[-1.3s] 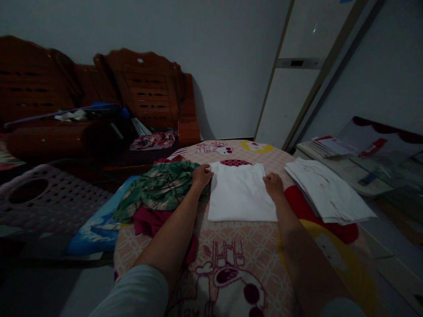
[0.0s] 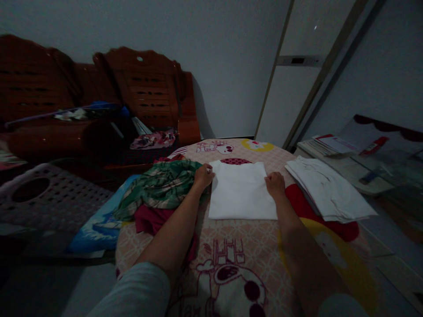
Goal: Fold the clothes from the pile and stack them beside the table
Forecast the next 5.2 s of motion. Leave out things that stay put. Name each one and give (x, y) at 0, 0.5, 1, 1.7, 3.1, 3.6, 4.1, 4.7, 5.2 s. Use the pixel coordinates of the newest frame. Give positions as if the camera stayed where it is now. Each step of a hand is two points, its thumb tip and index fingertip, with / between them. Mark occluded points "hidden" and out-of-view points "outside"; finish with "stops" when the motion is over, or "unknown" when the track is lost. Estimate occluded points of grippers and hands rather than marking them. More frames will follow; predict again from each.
white T-shirt: (241, 191) (241, 191) (242, 191) (243, 191) (243, 191) (243, 190) (246, 195) (246, 196) (245, 200)
left hand: (213, 174)/(212, 169) (213, 176)/(213, 170) (213, 175)/(213, 169) (214, 170)/(210, 167) (216, 168)/(215, 166) (214, 163)/(215, 163) (216, 168)/(216, 175) (216, 184)/(214, 181) (219, 191)/(215, 193)
right hand: (266, 177)/(266, 179) (256, 182)/(255, 182) (257, 189)/(257, 189) (269, 174)/(271, 171) unknown

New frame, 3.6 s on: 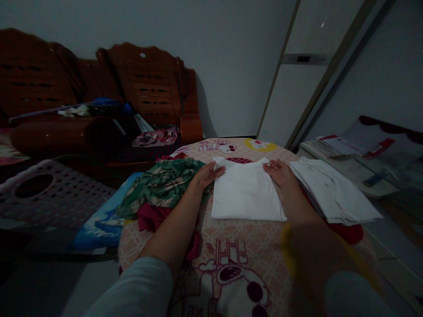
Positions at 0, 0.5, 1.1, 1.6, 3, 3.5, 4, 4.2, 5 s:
white T-shirt: (245, 190) (249, 195) (249, 197) (248, 201) (250, 201) (250, 201) (249, 201) stops
left hand: (217, 162)/(218, 162) (219, 168)/(219, 175) (219, 183)/(217, 181) (222, 191)/(217, 193) (246, 216)/(251, 195) (247, 209)/(249, 188) (244, 205)/(245, 188) (232, 184)/(234, 176) (216, 182)/(215, 180)
right hand: (276, 159)/(274, 159) (290, 177)/(289, 179) (293, 181)/(290, 185) (280, 190)/(279, 196) (264, 190)/(259, 182) (259, 195)/(255, 189) (260, 194)/(255, 189) (274, 187)/(269, 181) (273, 190)/(272, 182)

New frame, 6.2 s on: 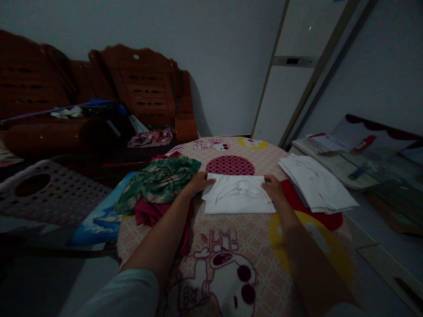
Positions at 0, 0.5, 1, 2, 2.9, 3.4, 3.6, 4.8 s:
white T-shirt: (239, 195) (239, 194) (246, 188) (322, 180) (317, 179) stops
green plaid shirt: (161, 181) (161, 181) (161, 181) (161, 181) (161, 181) (155, 181) (175, 179) (195, 176)
left hand: (215, 181)/(213, 181) (217, 183)/(215, 185) (217, 178)/(217, 179) (312, 159)/(314, 147) (215, 177)/(218, 171) (194, 168)/(198, 166) (229, 172)/(233, 171) (221, 197)/(228, 179)
right hand: (263, 184)/(262, 179) (261, 184)/(262, 186) (271, 180)/(273, 181) (338, 189)/(339, 186) (243, 192)/(241, 189) (243, 189)/(241, 188) (237, 193)/(236, 187) (248, 191)/(254, 172)

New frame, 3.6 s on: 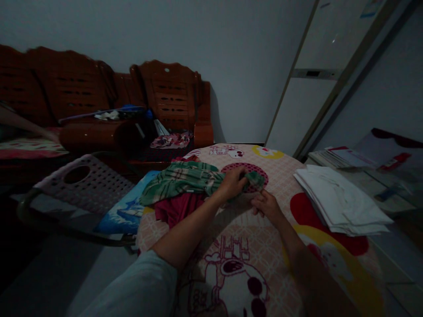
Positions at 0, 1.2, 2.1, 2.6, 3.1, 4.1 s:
green plaid shirt: (195, 180) (211, 180) (220, 185) (232, 183) (231, 183) (282, 243)
left hand: (245, 178)/(248, 178) (233, 203)/(242, 185) (265, 210)/(268, 198) (230, 179)/(237, 176) (216, 187)/(222, 183) (249, 217)/(249, 214)
right hand: (251, 200)/(249, 194) (261, 200)/(269, 181) (274, 195)/(272, 190) (287, 193)/(284, 184) (273, 196)/(276, 195) unknown

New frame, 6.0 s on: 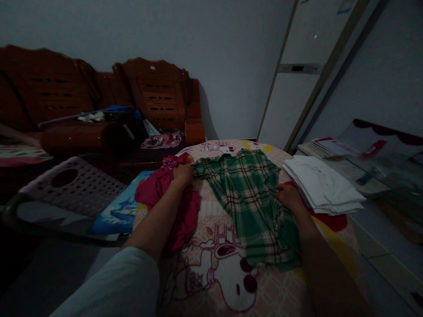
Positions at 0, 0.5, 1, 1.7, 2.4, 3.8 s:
green plaid shirt: (252, 199) (252, 199) (255, 197) (256, 192) stops
right hand: (277, 194)/(273, 188) (277, 194)/(273, 189) (289, 189)/(285, 185) (289, 210)/(288, 210) (248, 247)/(257, 248) (256, 226)/(260, 230)

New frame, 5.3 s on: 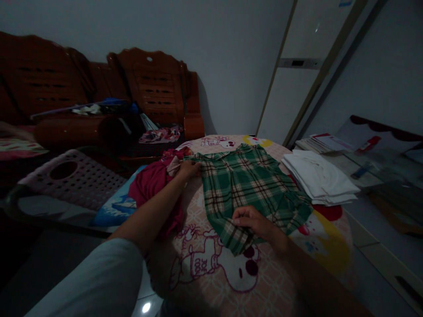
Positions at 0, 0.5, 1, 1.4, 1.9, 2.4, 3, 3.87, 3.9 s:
left hand: (199, 163)/(200, 167) (196, 156)/(195, 144) (195, 161)/(192, 148) (195, 166)/(196, 155) (197, 165)/(199, 158) stops
right hand: (234, 223)/(236, 225) (230, 228)/(226, 229) (234, 221)/(234, 222) (233, 234)/(233, 236) (224, 238)/(226, 246) (220, 237)/(219, 243) (244, 214)/(238, 212) (235, 209)/(234, 211) (235, 208)/(235, 210)

